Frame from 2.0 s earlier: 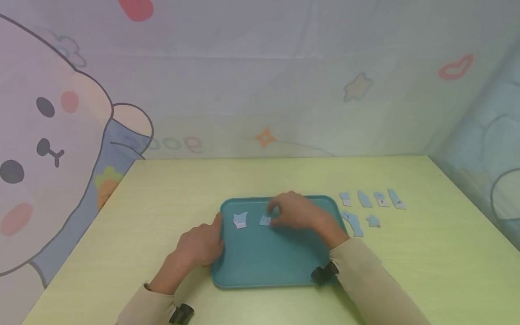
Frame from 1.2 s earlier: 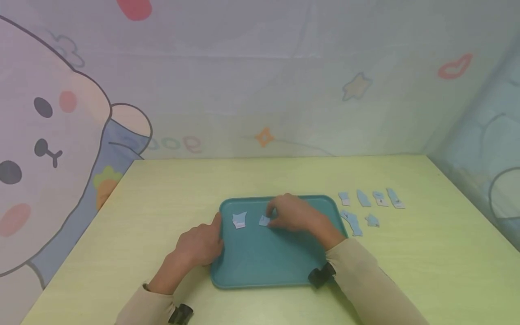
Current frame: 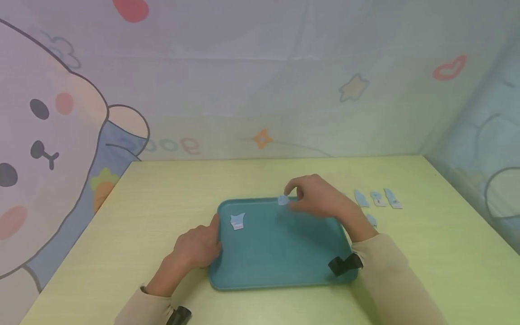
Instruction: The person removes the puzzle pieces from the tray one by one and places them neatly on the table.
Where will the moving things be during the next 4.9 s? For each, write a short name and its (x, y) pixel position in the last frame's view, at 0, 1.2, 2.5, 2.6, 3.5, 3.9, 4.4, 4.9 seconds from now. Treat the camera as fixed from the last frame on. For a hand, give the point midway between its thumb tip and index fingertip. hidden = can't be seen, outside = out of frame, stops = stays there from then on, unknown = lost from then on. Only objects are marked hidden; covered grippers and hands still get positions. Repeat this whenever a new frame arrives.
small square light blue puzzle piece: (284, 200) (332, 196) (380, 203) (383, 205) (386, 215) stops
right hand: (284, 198) (331, 196) (374, 204) (376, 205) (379, 213) (379, 214) (377, 205) (366, 195)

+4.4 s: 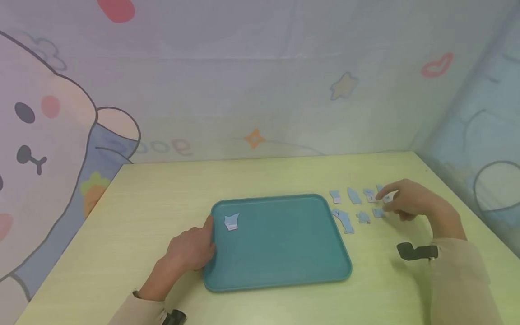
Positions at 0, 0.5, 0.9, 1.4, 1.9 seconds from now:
right hand: (370, 202) (358, 192) (346, 188) (325, 186) (309, 183)

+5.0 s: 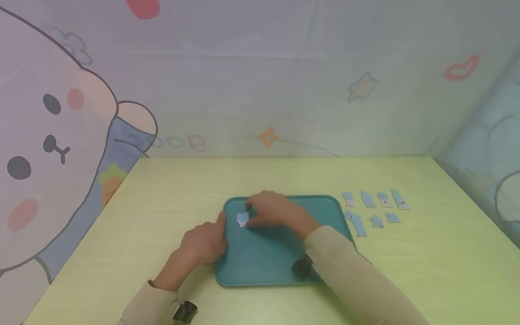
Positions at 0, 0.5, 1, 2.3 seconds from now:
light blue puzzle piece with white edge: (243, 218) (243, 219) (244, 217) (282, 206)
right hand: (247, 215) (247, 216) (248, 213) (284, 203)

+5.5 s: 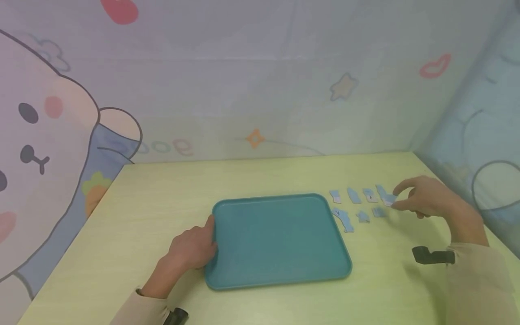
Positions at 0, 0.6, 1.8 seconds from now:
light blue puzzle piece with white edge: (389, 200) (393, 209) (390, 214)
right hand: (381, 200) (386, 207) (379, 213)

